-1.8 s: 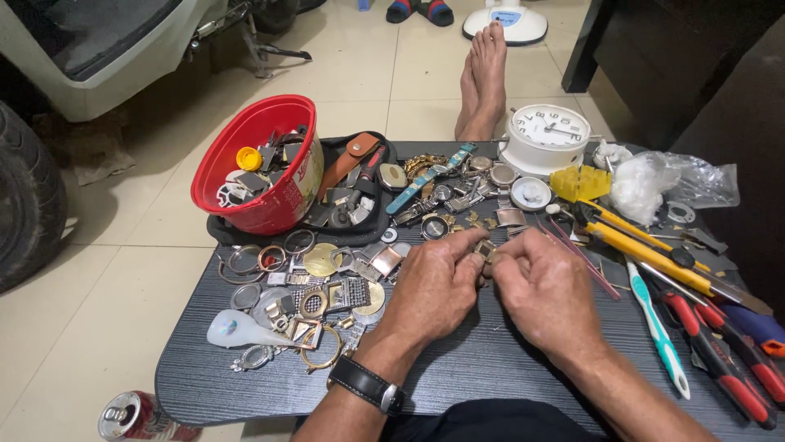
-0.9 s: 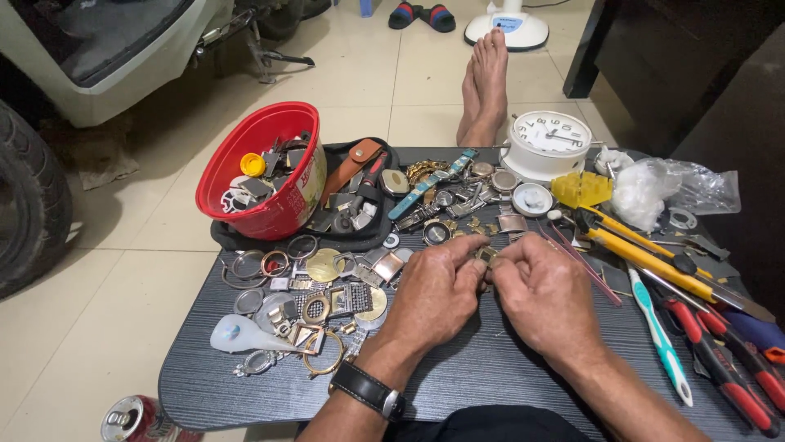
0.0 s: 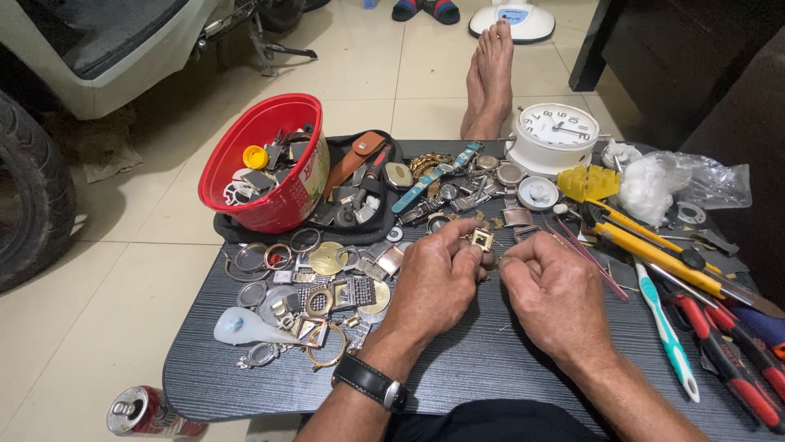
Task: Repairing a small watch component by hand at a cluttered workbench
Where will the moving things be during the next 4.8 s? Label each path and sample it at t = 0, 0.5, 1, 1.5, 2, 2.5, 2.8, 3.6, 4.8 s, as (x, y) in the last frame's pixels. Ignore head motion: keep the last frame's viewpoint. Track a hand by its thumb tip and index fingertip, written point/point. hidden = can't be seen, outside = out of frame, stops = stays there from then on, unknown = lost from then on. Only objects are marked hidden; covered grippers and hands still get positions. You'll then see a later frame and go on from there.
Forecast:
right hand: (513, 266)/(507, 275) (513, 263)/(505, 265) (512, 267)/(505, 270) (501, 262)/(495, 263) (507, 269)/(502, 278) (505, 270)/(503, 279) (503, 268)/(501, 278) (504, 266)/(498, 264) (501, 266)/(495, 266)

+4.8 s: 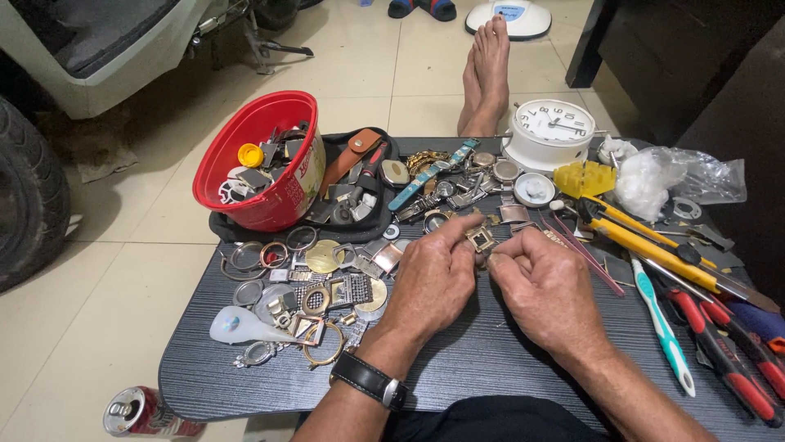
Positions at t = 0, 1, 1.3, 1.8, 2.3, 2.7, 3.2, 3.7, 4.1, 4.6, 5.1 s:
left hand: (462, 249)/(482, 221) (463, 251)/(476, 240) (464, 252)/(476, 241) (463, 253)/(484, 239) (462, 253)/(482, 237) (462, 254)/(481, 239) (458, 248)/(478, 233) (462, 242)/(471, 230) (473, 253)/(480, 228) (468, 249)/(470, 216) (471, 252)/(477, 223)
right hand: (498, 264)/(492, 264) (497, 260)/(495, 272) (497, 262)/(496, 275) (496, 265)/(490, 267) (500, 271)/(493, 273) (495, 266)/(489, 265) (507, 252)/(501, 249) (489, 254)/(487, 242) (496, 249)/(491, 247) (498, 260)/(489, 260) (496, 258)/(489, 261)

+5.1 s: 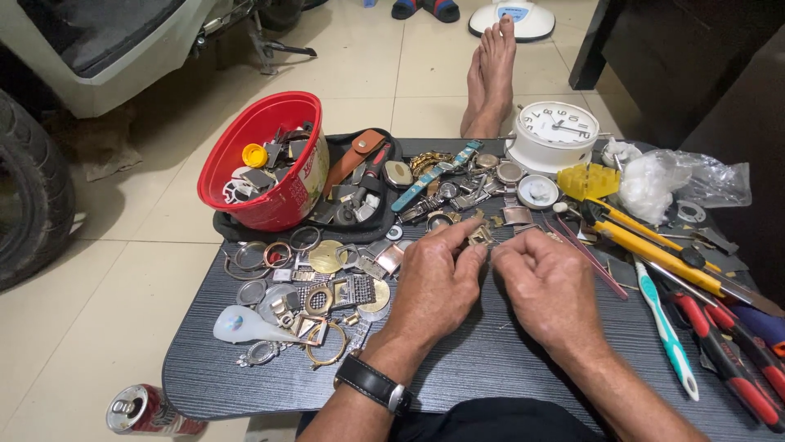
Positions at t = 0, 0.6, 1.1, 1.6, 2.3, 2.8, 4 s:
left hand: (475, 253)/(481, 224) (483, 253)/(477, 227) (483, 255)/(482, 228) (484, 257)/(489, 230) (474, 246)/(473, 219) (462, 241)/(473, 226) (466, 246)/(476, 217)
right hand: (500, 258)/(493, 262) (505, 259)/(497, 263) (503, 259)/(497, 265) (504, 258)/(499, 263) (505, 258)/(495, 262) (498, 261)/(490, 265) (517, 247)/(510, 232)

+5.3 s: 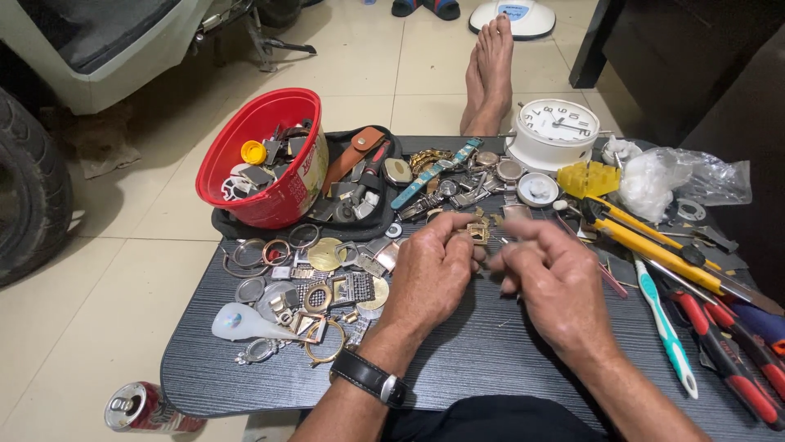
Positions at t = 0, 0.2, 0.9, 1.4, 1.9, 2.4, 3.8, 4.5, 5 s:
right hand: (512, 253)/(502, 227) (501, 258)/(489, 237) (495, 258)/(487, 249) (495, 260)/(487, 254) (496, 257)/(489, 252) (500, 258)/(490, 252) (512, 248)/(503, 240) (499, 254)/(492, 246) (498, 252)/(491, 244)

